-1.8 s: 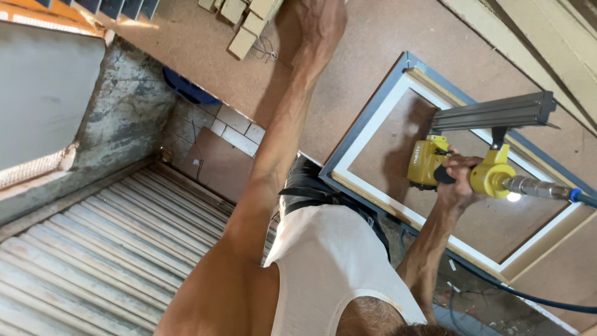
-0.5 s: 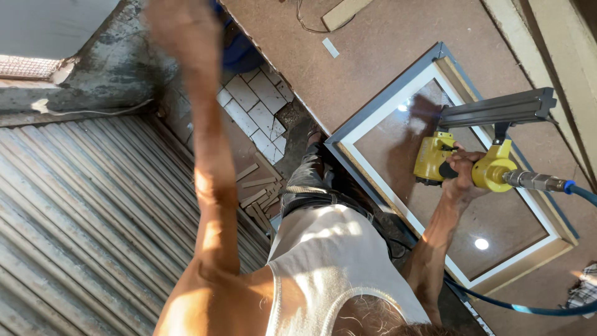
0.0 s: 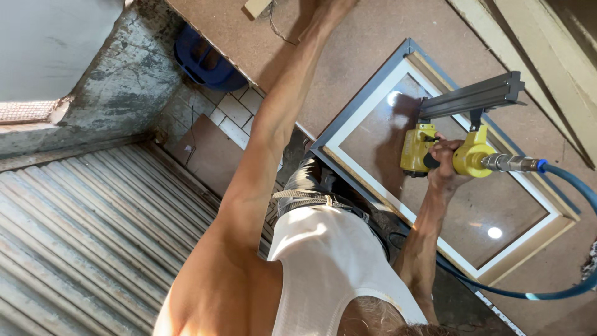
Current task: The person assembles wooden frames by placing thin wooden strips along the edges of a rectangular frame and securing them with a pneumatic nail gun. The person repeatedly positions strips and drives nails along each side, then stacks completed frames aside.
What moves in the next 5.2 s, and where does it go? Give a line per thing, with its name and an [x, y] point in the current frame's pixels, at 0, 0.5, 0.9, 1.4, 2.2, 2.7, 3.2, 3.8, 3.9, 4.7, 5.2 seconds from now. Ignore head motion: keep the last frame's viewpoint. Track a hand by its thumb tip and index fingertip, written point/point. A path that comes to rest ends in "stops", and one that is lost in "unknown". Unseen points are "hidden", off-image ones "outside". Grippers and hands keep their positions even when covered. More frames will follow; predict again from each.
yellow pneumatic nail gun: [452, 135] [456, 142] [430, 157] [431, 164] [434, 147] [416, 102] [412, 91] [412, 96] [408, 104] [396, 119] [434, 159]
grey and white glazed frame: [446, 163] [446, 163] [446, 163] [446, 163] [446, 163] [446, 163] [446, 163] [446, 163] [446, 163] [446, 163] [419, 166]
short wooden strip: hidden [274, 30] [332, 92] [329, 111] [338, 104] [338, 104] [339, 103] [340, 109] [341, 108] [367, 90] [364, 95]
right hand: [445, 149]/[454, 145] [445, 151]/[457, 145] [421, 159]/[430, 152] [427, 165]/[436, 159] [432, 169]/[441, 159] [424, 126]/[424, 117] [421, 109]/[421, 105] [424, 116]/[422, 111] [418, 124]/[418, 119] [404, 146]/[404, 138] [437, 190]/[443, 180]

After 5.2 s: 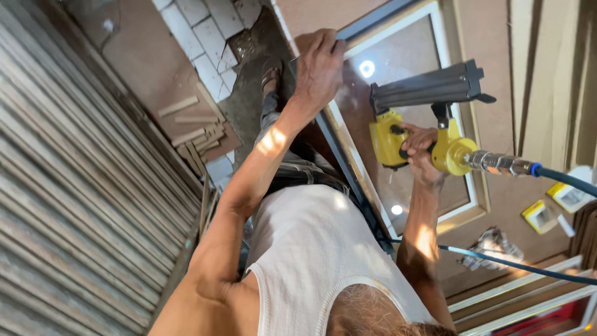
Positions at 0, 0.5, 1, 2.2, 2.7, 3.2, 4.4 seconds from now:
yellow pneumatic nail gun: [424, 123] [487, 270] [490, 266] hidden hidden [498, 248] [498, 248]
grey and white glazed frame: [396, 126] [420, 138] [464, 164] hidden hidden hidden hidden
short wooden strip: [371, 35] [359, 45] [434, 59] hidden hidden hidden hidden
left hand: [334, 64]/[338, 47] [391, 11]/[377, 19] [481, 28]/[466, 43] unknown
right hand: [416, 154]/[426, 145] [489, 281]/[484, 281] [474, 272]/[468, 267] unknown

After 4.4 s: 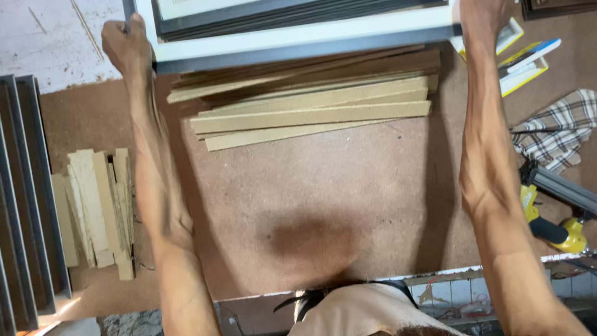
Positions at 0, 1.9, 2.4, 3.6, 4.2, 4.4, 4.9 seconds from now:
yellow pneumatic nail gun: [555, 213] [506, 174] [508, 166] [502, 172] [495, 176] [459, 174] [427, 171]
grey and white glazed frame: [298, 19] [326, 195] stops
long wooden strip: hidden [299, 107] [300, 117] [330, 153] [328, 153] [324, 155] [313, 156]
left hand: [132, 11]/[128, 33] [288, 129]/[283, 117] [295, 123]/[295, 116] [320, 152]/[330, 145] [339, 147]/[349, 139] stops
right hand: outside [555, 173]/[551, 170] [521, 165]/[535, 158] [513, 164]/[528, 159] [504, 182]/[516, 173] [464, 182]/[472, 175] [431, 184]/[438, 177]

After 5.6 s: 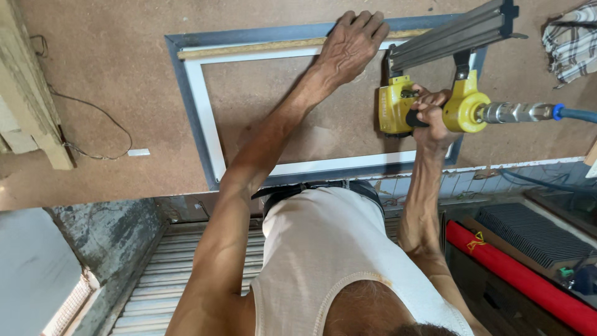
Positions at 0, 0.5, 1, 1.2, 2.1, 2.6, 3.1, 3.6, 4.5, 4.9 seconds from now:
yellow pneumatic nail gun: [437, 89] [405, 83] [400, 91] [382, 93] [301, 86] [307, 88] [307, 107] [281, 119] [287, 131] [285, 129]
long wooden strip: [326, 43] [319, 41] [330, 43] [329, 44] [286, 37] [283, 36] [291, 118] stops
short wooden strip: hidden hidden hidden hidden hidden hidden hidden [114, 111] [193, 132] [206, 127]
left hand: [358, 40]/[374, 23] [329, 38]/[338, 30] [328, 38]/[337, 29] [300, 37]/[313, 26] [252, 38]/[260, 28] [252, 42]/[262, 30] [71, 75]/[48, 68] [126, 118]/[120, 114] [205, 144]/[191, 137] [220, 142]/[204, 132]
right hand: [430, 109]/[438, 102] [399, 107]/[408, 97] [393, 115]/[401, 108] [375, 117]/[383, 110] [299, 108]/[304, 99] [307, 116]/[309, 114] [313, 125]/[316, 119] [290, 130]/[290, 123] [299, 141]/[296, 138] [300, 144]/[295, 138]

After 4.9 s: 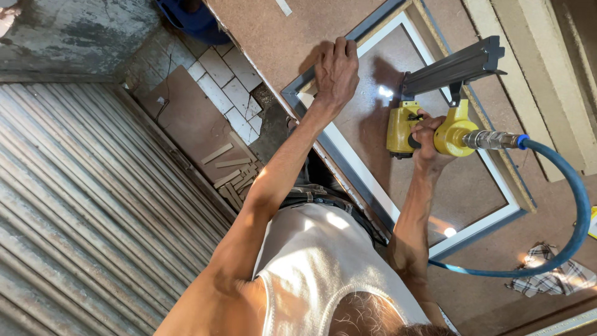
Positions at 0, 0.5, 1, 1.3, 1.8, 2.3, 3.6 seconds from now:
yellow pneumatic nail gun: [434, 110] [449, 77] [451, 43] [453, 40] [433, 68] [421, 75] [501, 308]
grey and white glazed frame: [406, 133] [406, 133] [406, 133] [406, 133] [406, 133] [406, 133] [433, 158]
long wooden strip: [476, 105] [476, 105] [476, 105] [476, 105] [476, 105] [476, 105] [508, 135]
short wooden strip: [354, 47] [356, 57] [363, 52] [363, 50] [368, 53] [383, 45] [372, 58]
left hand: [343, 67]/[348, 48] [349, 65]/[355, 45] [353, 63]/[358, 40] [352, 63]/[358, 41] [352, 69]/[360, 45] [346, 75]/[352, 54] [395, 44]/[390, 49]
right hand: [423, 130]/[434, 122] [446, 101]/[451, 92] [453, 67]/[457, 69] [457, 64]/[459, 66] [432, 95]/[437, 85] [417, 105]/[427, 98] [510, 320]/[514, 312]

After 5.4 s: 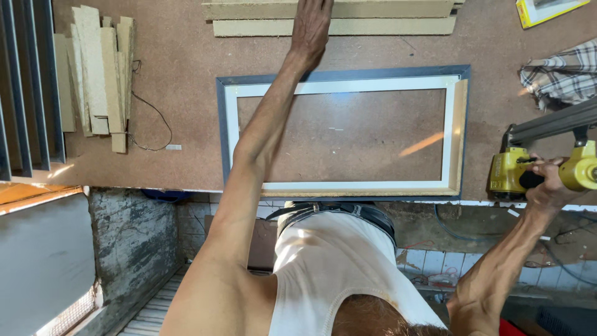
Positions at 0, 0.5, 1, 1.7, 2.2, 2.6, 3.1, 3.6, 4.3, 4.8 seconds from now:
yellow pneumatic nail gun: [543, 159] [538, 158] [547, 151] [545, 152] [539, 152] [504, 124] [455, 106] [455, 110] [392, 103] [390, 107]
long wooden strip: [331, 10] [327, 25] [334, 45] [346, 68] [345, 68] [339, 73] [331, 76] stops
left hand: [309, 19]/outside [333, 29]/[339, 15] [337, 39]/[342, 34] [345, 68]/[354, 61] [345, 67]/[356, 61] [344, 71]/[354, 63] [341, 74]/[352, 66] [342, 77]/[352, 69] [342, 81]/[350, 73] [341, 80]/[348, 75]
right hand: [545, 162]/[568, 153] [541, 155]/[561, 150] [542, 158]/[576, 148] [544, 155]/[560, 149] [538, 159]/[560, 151] [503, 144]/[510, 141] [452, 120]/[457, 115] [452, 127]/[457, 122] [387, 123]/[389, 118] [384, 128]/[389, 121]

